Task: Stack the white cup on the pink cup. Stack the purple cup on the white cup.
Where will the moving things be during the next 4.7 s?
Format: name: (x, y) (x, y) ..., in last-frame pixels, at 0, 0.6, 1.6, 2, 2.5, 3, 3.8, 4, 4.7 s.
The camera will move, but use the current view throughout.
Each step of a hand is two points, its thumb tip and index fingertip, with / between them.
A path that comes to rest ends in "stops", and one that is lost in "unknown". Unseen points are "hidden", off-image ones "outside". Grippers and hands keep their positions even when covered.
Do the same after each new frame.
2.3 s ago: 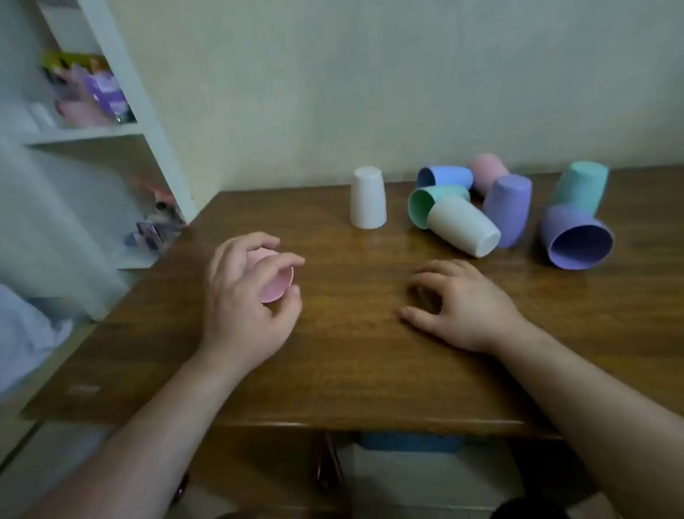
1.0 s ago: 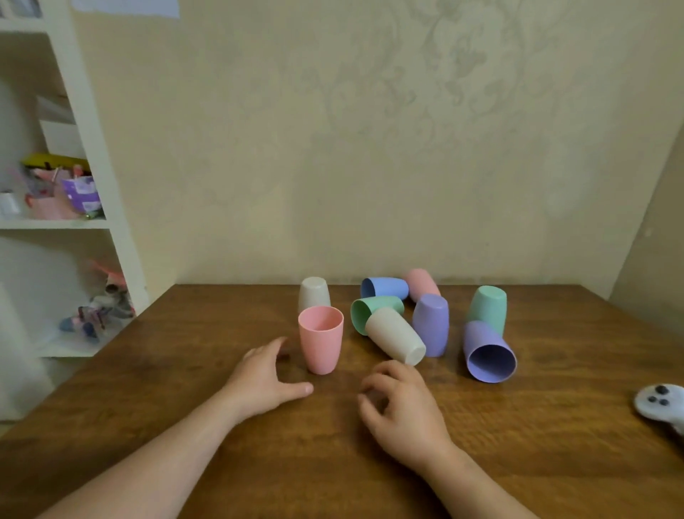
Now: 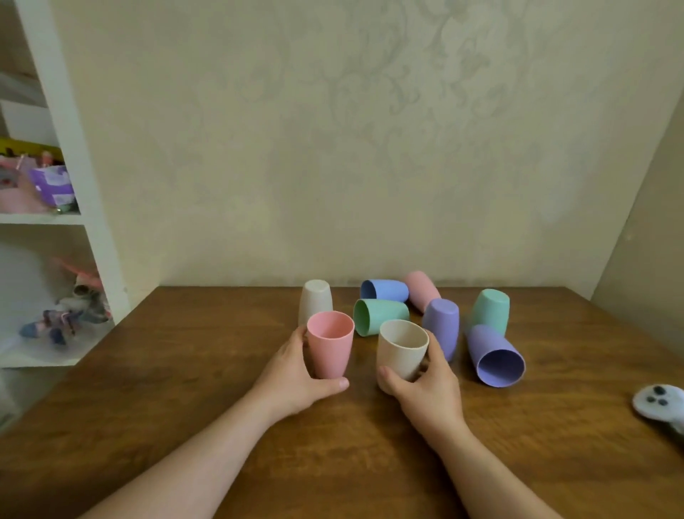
white plastic cup: (401, 352) (342, 283) (326, 317) stops
purple plastic cup: (495, 356) (495, 356) (479, 348) (476, 342) (456, 355) (435, 344) (330, 289) stops
left hand: (353, 378)/(312, 317) (351, 364)/(315, 322) (347, 365)/(310, 321) (348, 365)/(310, 323) (347, 366)/(308, 323) (346, 368)/(308, 332) (346, 364)/(324, 342) (347, 361)/(325, 339) (345, 361)/(314, 328)
right hand: (380, 371)/(405, 332) (329, 308)/(356, 263) (461, 339)/(482, 320) (469, 361)/(501, 323) (443, 356)/(478, 305) (407, 368)/(439, 329) (313, 312)/(333, 281) (312, 314)/(331, 285) (445, 352)/(419, 317)

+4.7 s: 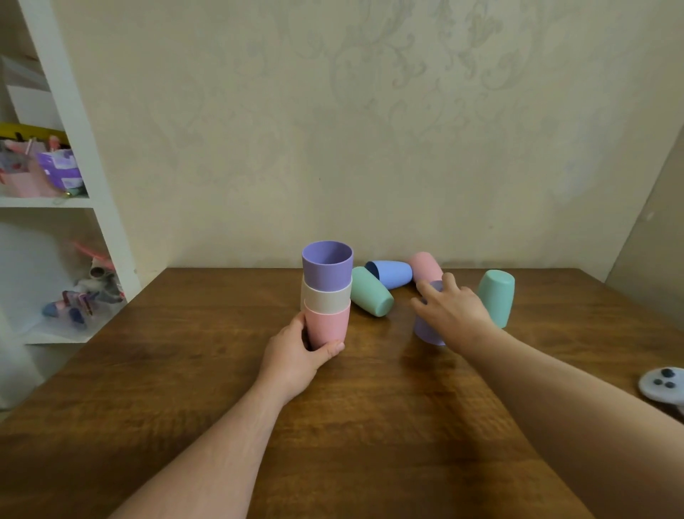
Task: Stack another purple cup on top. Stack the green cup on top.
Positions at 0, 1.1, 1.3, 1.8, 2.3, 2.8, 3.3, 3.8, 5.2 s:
pink plastic cup: (326, 326) (327, 329) (325, 328) (325, 328) (357, 324) (338, 318) (342, 318) (349, 320) (377, 320)
white plastic cup: (326, 300) (326, 301) (325, 300) (321, 300) (358, 299) (339, 293) (342, 293) (349, 295) (378, 294)
purple plastic cup: (327, 269) (328, 271) (324, 277) (326, 273) (357, 275) (340, 270) (343, 270) (350, 272) (379, 271)
purple plastic cup: (430, 315) (346, 205) (318, 225) (327, 239) (366, 239) (344, 234) (348, 234) (354, 239) (383, 240)
green plastic cup: (371, 292) (371, 292) (371, 292) (371, 292) (371, 292) (375, 273) (417, 294) (373, 150) (396, 196)
left hand: (344, 340)/(314, 308) (339, 338)/(307, 296) (338, 337)/(306, 296) (344, 338)/(316, 306) (377, 339)/(346, 305) (357, 330)/(328, 310) (362, 328)/(330, 305) (368, 330)/(334, 299) (328, 344)/(353, 338)
right hand: (446, 332)/(420, 298) (328, 222)/(359, 192) (303, 249)/(333, 215) (319, 287)/(343, 240) (442, 297)/(437, 269) (357, 295)/(382, 286) (399, 317)/(410, 311) (346, 196)/(372, 164) (367, 342)/(380, 304)

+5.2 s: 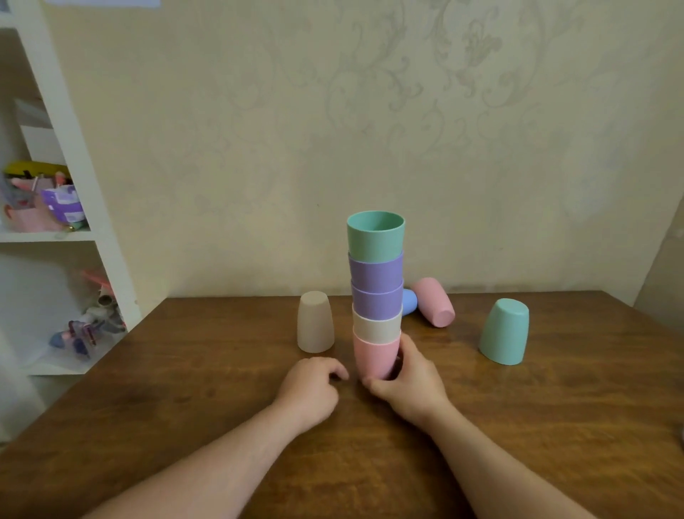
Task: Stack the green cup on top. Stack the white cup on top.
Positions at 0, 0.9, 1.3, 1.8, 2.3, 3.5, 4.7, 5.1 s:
pink plastic cup: (376, 357) (373, 355) (372, 354) (373, 356) (373, 355) (359, 357) (352, 350) (352, 349)
white plastic cup: (376, 329) (373, 327) (372, 328) (372, 329) (373, 328) (359, 333) (352, 322) (352, 321)
purple plastic cup: (377, 304) (373, 302) (373, 303) (372, 303) (373, 304) (359, 308) (351, 298) (352, 296)
purple plastic cup: (376, 275) (372, 274) (373, 274) (371, 277) (371, 278) (356, 281) (350, 271) (351, 269)
green plastic cup: (375, 238) (374, 236) (374, 235) (381, 230) (388, 233) (363, 242) (351, 242) (349, 242)
white plastic cup: (315, 321) (293, 299) (293, 282) (356, 151) (367, 198) (353, 213) (347, 204) (348, 203)
green plastic cup: (504, 332) (504, 332) (504, 332) (504, 332) (504, 332) (504, 332) (485, 337) (430, 297)
left hand: (324, 385)/(351, 377) (306, 325)/(279, 294) (314, 298)/(291, 277) (377, 172)/(357, 161) (385, 224)/(367, 204) (379, 379)/(357, 338) (369, 361)/(345, 329) (368, 359)/(340, 334)
right hand: (364, 384)/(379, 339) (359, 373)/(382, 326) (358, 373)/(384, 326) (360, 375)/(382, 329) (359, 374)/(383, 325) (355, 389)/(368, 330) (498, 340)/(487, 313) (416, 285)/(431, 287)

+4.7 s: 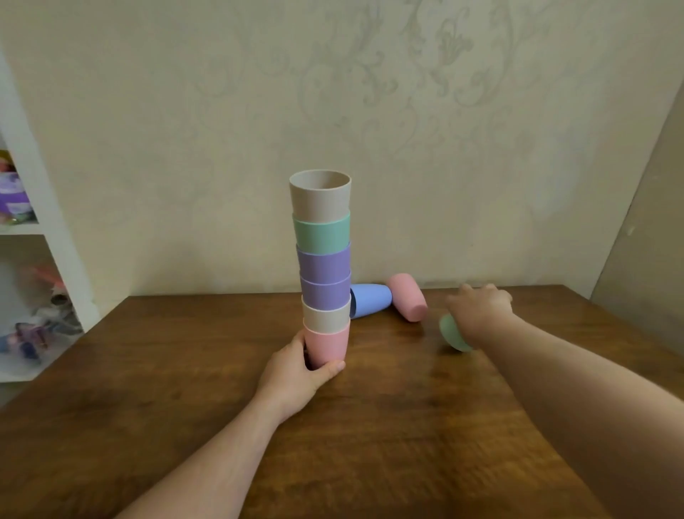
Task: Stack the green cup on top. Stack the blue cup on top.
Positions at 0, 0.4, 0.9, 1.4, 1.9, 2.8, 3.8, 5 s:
green plastic cup: (456, 331) (403, 292) (345, 83) (339, 155) (322, 158) (323, 159) (317, 159) (313, 160)
blue plastic cup: (370, 300) (370, 300) (370, 300) (370, 300) (370, 300) (355, 300) (383, 255) (319, 114)
left hand: (344, 358)/(319, 326) (342, 356)/(314, 332) (342, 358)/(314, 331) (340, 356)/(313, 328) (338, 351)/(308, 327) (347, 258)/(323, 234) (343, 258)/(322, 240) (346, 249)/(321, 235)
right hand: (468, 334)/(459, 308) (391, 280)/(404, 282) (335, 65)/(359, 78) (320, 168)/(344, 151) (304, 178)/(323, 159) (365, 314)/(342, 273) (363, 247)/(383, 239) (297, 148)/(316, 127)

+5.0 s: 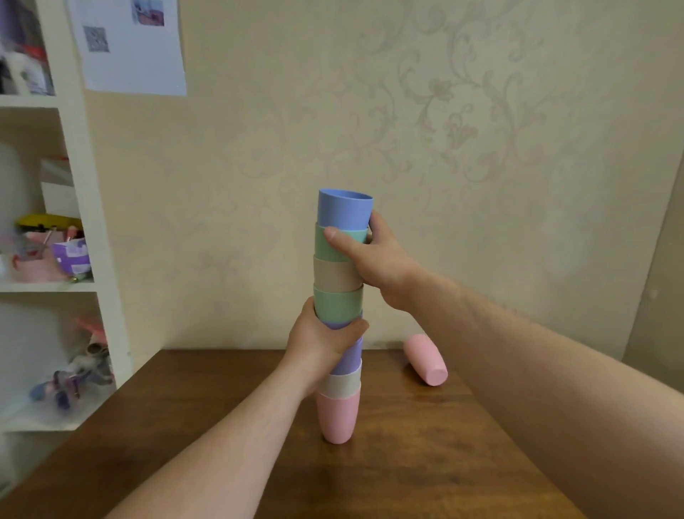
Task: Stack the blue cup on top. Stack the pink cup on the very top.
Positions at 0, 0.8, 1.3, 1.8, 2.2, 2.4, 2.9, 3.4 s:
pink plastic cup: (338, 417) (351, 400) (348, 402) (346, 407) (346, 408) (347, 408) (346, 389) (350, 369)
white plastic cup: (340, 384) (351, 371) (350, 373) (348, 376) (348, 376) (347, 372) (348, 365) (351, 347)
purple plastic cup: (347, 361) (356, 350) (356, 353) (356, 355) (356, 353) (347, 354) (348, 343) (351, 327)
purple plastic cup: (344, 332) (349, 323) (349, 327) (352, 329) (351, 325) (346, 330) (347, 320) (352, 305)
green plastic cup: (338, 306) (345, 298) (345, 301) (346, 303) (347, 301) (346, 302) (348, 294) (351, 281)
white plastic cup: (337, 275) (346, 268) (346, 272) (346, 274) (346, 273) (346, 273) (348, 266) (352, 255)
green plastic cup: (339, 243) (347, 237) (347, 241) (347, 243) (346, 243) (348, 243) (350, 238) (354, 228)
blue plastic cup: (345, 211) (353, 209) (351, 209) (350, 211) (351, 210) (351, 211) (353, 209) (357, 203)
pink plastic cup: (425, 360) (408, 355) (423, 219) (359, 159) (356, 177) (355, 178) (357, 178) (361, 174)
left hand: (367, 320)/(344, 303) (371, 317)/(351, 298) (371, 321)/(354, 302) (371, 323)/(355, 303) (373, 324)/(357, 304) (368, 387)/(341, 339) (358, 415)/(337, 368) (355, 391)/(340, 355)
right hand: (326, 234)/(341, 213) (402, 369)/(411, 334) (407, 226)/(426, 196) (336, 174)/(368, 148) (335, 208)/(354, 187) (353, 304)/(377, 267) (336, 397)/(350, 365) (339, 379)/(357, 352)

